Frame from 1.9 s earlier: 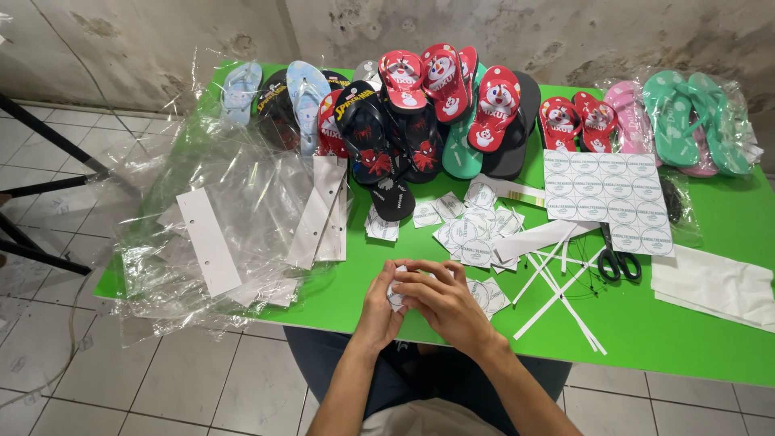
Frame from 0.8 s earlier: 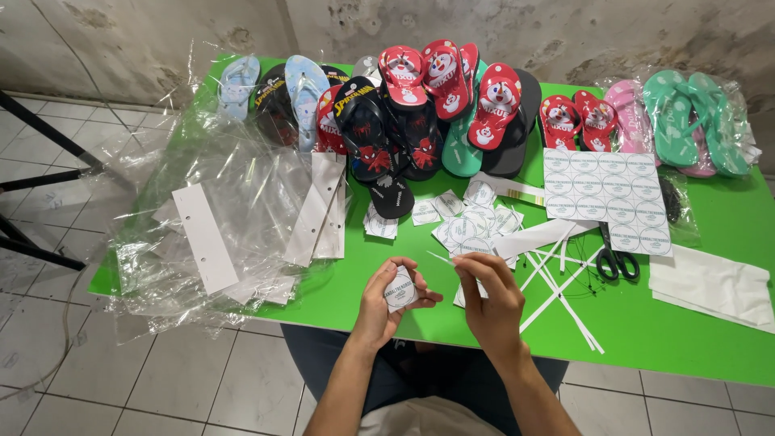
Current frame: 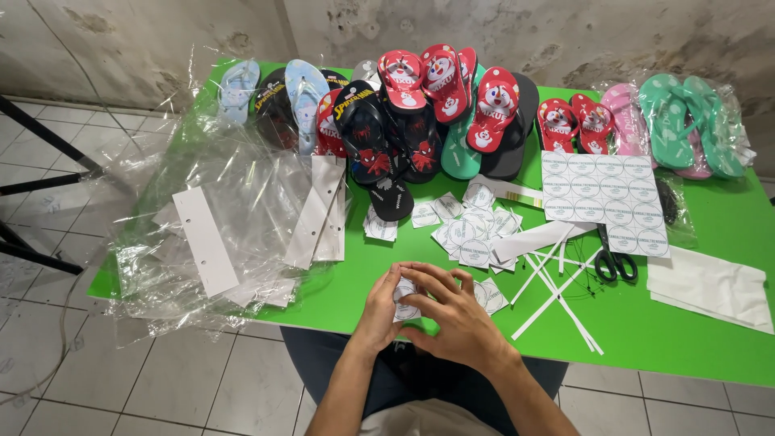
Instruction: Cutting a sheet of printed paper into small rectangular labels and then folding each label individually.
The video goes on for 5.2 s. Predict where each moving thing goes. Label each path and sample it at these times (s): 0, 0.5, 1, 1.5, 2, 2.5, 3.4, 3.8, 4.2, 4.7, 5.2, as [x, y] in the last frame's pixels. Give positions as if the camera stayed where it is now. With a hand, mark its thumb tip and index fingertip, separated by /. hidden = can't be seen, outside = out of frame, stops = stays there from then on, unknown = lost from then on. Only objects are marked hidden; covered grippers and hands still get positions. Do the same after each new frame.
small printed paper label: hidden hidden [469, 295] [470, 299] [416, 289] hidden hidden hidden hidden hidden hidden
small printed paper label: hidden hidden hidden hidden hidden [485, 290] [477, 289] [414, 296] hidden hidden hidden
small printed paper label: hidden hidden hidden hidden hidden hidden hidden [487, 287] [487, 287] [475, 292] [471, 295]
left hand: [397, 263]/[419, 267] [400, 269]/[435, 269] [416, 274]/[430, 274] [408, 269]/[426, 277] [409, 270]/[429, 275] [412, 282]/[428, 273] [411, 274]/[427, 274] [408, 271]/[426, 275] [408, 273]/[431, 278] [414, 273]/[432, 278] [415, 275]/[435, 279]
right hand: [399, 324]/[400, 306] [405, 309]/[404, 305] [468, 312]/[476, 280] [472, 291]/[473, 279] [419, 292]/[433, 286] [477, 300]/[495, 283] [463, 305]/[484, 276] [422, 308]/[414, 305] [411, 291]/[418, 283] [475, 313]/[474, 280] [472, 310]/[465, 278]

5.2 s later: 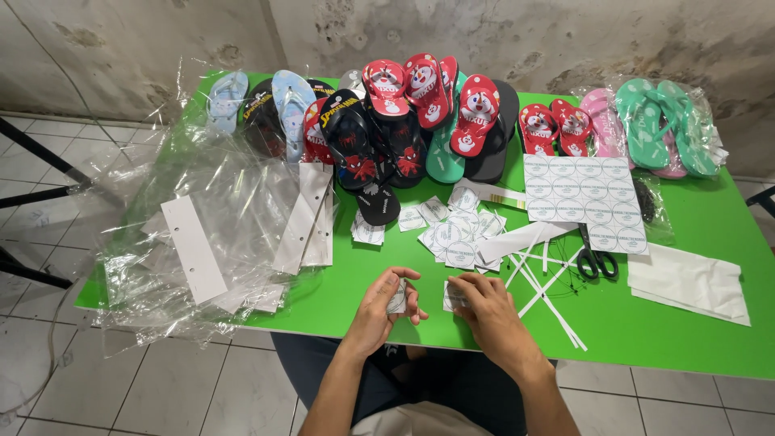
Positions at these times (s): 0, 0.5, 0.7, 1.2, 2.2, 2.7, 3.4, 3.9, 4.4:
stack of small printed labels: [397, 297] [395, 298] [395, 297] [378, 288] [377, 289] [382, 292] stops
black flip-flop with white print: [378, 202] [378, 202] [378, 202] [378, 202] [378, 202] [378, 202] [348, 185] [341, 169] [343, 144]
black Spider-Man flip-flop: [350, 138] [350, 138] [350, 138] [350, 138] [350, 138] [350, 138] [337, 128] [338, 122] [337, 111]
small printed paper label: [455, 296] [450, 299] [453, 296] [408, 292] hidden hidden hidden hidden hidden
left hand: [400, 276]/[419, 280] [398, 275]/[418, 281] [397, 275]/[418, 281] [359, 273]/[383, 268] [375, 273]/[387, 267] [379, 272]/[396, 273] stops
right hand: [458, 311]/[450, 279] [443, 307]/[442, 298] [438, 306]/[438, 281] [430, 309]/[418, 281] [399, 246]/[398, 227] [394, 212]/[337, 185] [356, 207]/[343, 173] [349, 196]/[331, 181] [344, 177]/[335, 169]

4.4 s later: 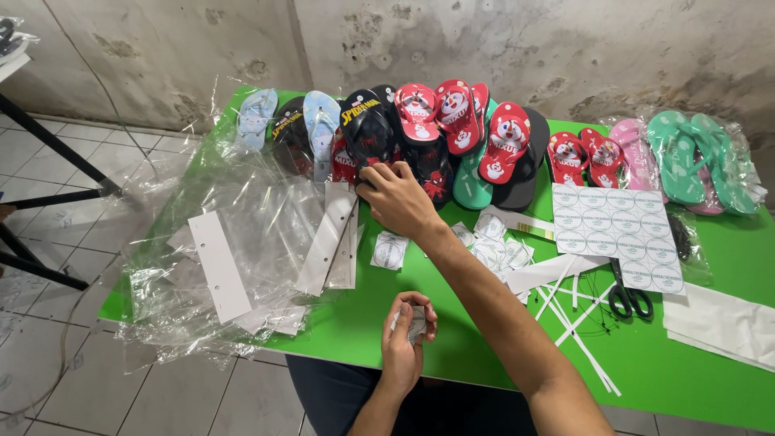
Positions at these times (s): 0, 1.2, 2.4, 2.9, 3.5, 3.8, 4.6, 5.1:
stack of small printed labels: [413, 322] [414, 320] [458, 334] [460, 337] [451, 334] [447, 332] [456, 338] [452, 337]
black flip-flop with white print: [373, 170] [387, 152] stops
black Spider-Man flip-flop: [369, 137] [377, 157] stops
small printed paper label: hidden [433, 245] [463, 326] hidden hidden hidden hidden hidden
small printed paper label: hidden hidden hidden hidden [496, 288] [497, 296] [459, 335] hidden
left hand: [408, 302]/[426, 305] [407, 299]/[424, 297] [443, 306]/[474, 311] [446, 304]/[479, 309] [445, 302]/[467, 302] [439, 300]/[465, 307] [441, 305]/[476, 309] [437, 305]/[464, 322]
right hand: [372, 202]/[363, 193] [436, 254]/[425, 235] [464, 340]/[481, 322] [457, 362]/[471, 349] [489, 307]/[491, 293] [487, 308]/[489, 293] [463, 354]/[465, 352] [477, 294]/[468, 269]

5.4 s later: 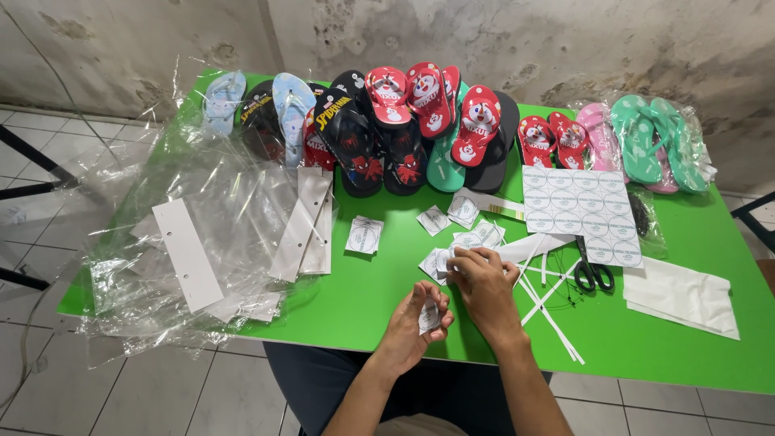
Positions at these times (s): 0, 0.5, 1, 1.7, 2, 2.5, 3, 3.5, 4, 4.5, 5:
stack of small printed labels: [429, 316] [426, 314] [433, 312] [435, 319] [412, 306] [413, 310] [411, 309] [423, 312] [426, 311] [430, 318] [425, 313]
small printed paper label: [447, 264] [449, 301] [442, 306] hidden hidden hidden hidden hidden hidden hidden hidden
small printed paper label: hidden [439, 265] [439, 265] [439, 265] [439, 265] [439, 276] [441, 278] [431, 306] hidden hidden hidden
left hand: [418, 286]/[437, 300] [412, 278]/[442, 290] [415, 281]/[445, 288] [426, 284]/[465, 292] [397, 273]/[424, 286] [390, 273]/[415, 303] [394, 272]/[416, 299] [410, 274]/[435, 290] [420, 282]/[442, 278] stops
right hand: [449, 276]/[446, 266] [466, 307]/[464, 303] [464, 321]/[447, 319] [435, 333]/[441, 335] [452, 298]/[452, 294] [435, 290]/[437, 280] [435, 289]/[439, 279] [438, 322]/[428, 314] [426, 333]/[426, 309] [424, 339]/[426, 315] [460, 298]/[463, 258]

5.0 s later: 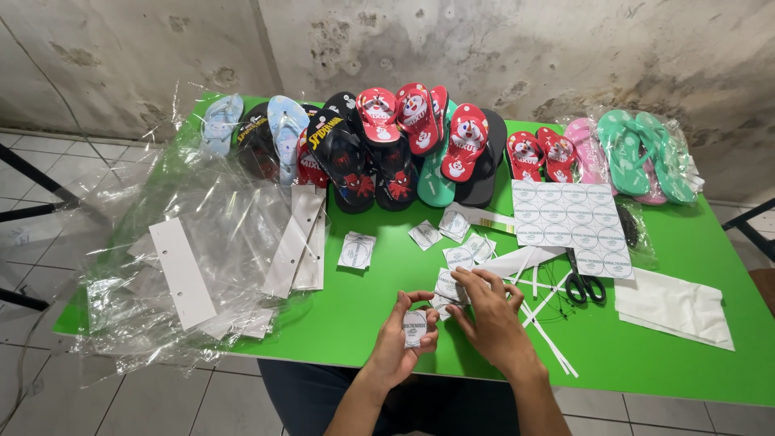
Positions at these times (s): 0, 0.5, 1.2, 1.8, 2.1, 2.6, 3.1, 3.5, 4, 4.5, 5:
small printed paper label: [449, 286] [449, 300] [419, 325] hidden hidden hidden hidden hidden hidden hidden hidden
small printed paper label: hidden hidden hidden [441, 303] [443, 308] [445, 314] [409, 317] [408, 322] hidden hidden hidden
left hand: [404, 292]/[431, 299] [400, 290]/[429, 300] [402, 292]/[433, 302] [390, 290]/[422, 298] [389, 290]/[421, 299] [390, 291]/[422, 298] [391, 293]/[421, 296] [385, 290]/[422, 296] [379, 291]/[406, 299] [401, 298]/[411, 304] [400, 298]/[410, 305]
right hand: [449, 312]/[451, 272] [460, 296]/[462, 285] [420, 349]/[418, 342] [446, 329]/[437, 307] [442, 332]/[445, 300] [454, 314]/[454, 302] [405, 338]/[413, 326] [409, 354]/[413, 334] [443, 323]/[451, 310] [440, 329]/[439, 301] [437, 326]/[440, 292]

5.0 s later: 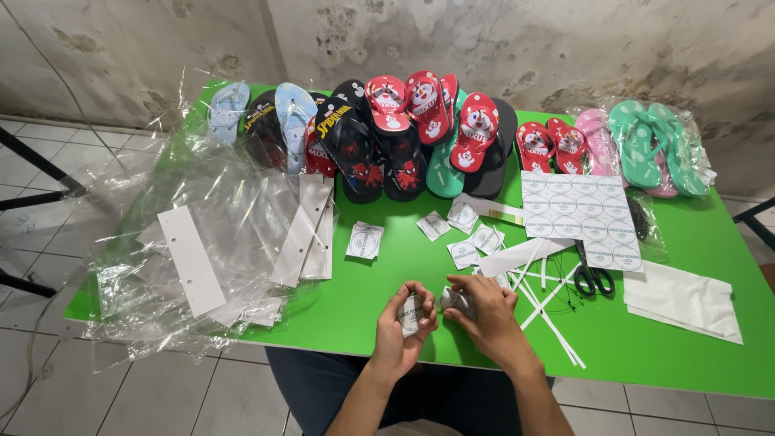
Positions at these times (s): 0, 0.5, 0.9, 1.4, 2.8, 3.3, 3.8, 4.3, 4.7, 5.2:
stack of small printed labels: [409, 315] [426, 325] [427, 328] [429, 326] [421, 318] [422, 322] [415, 317] [415, 317] [420, 320] [421, 320]
small printed paper label: [454, 300] [475, 305] [439, 317] [434, 324] hidden hidden hidden hidden hidden hidden
small printed paper label: hidden [451, 346] [451, 346] [451, 346] [451, 346] [451, 346] [451, 346] [451, 350] [454, 328] [425, 317]
left hand: [409, 288]/[419, 295] [426, 295]/[441, 303] [422, 293]/[446, 292] [418, 286]/[452, 292] [413, 291]/[429, 291] [413, 284]/[439, 293] [408, 286]/[430, 288] [410, 287]/[429, 291] [413, 288]/[436, 292] [409, 285]/[437, 291]
right hand: [445, 316]/[449, 282] [467, 327]/[483, 281] [444, 329]/[422, 297] [450, 336]/[417, 290] [425, 314]/[417, 293] [415, 347]/[426, 331] [445, 330]/[447, 314] [452, 366]/[451, 361] [465, 342]/[470, 335] [442, 330]/[434, 325]

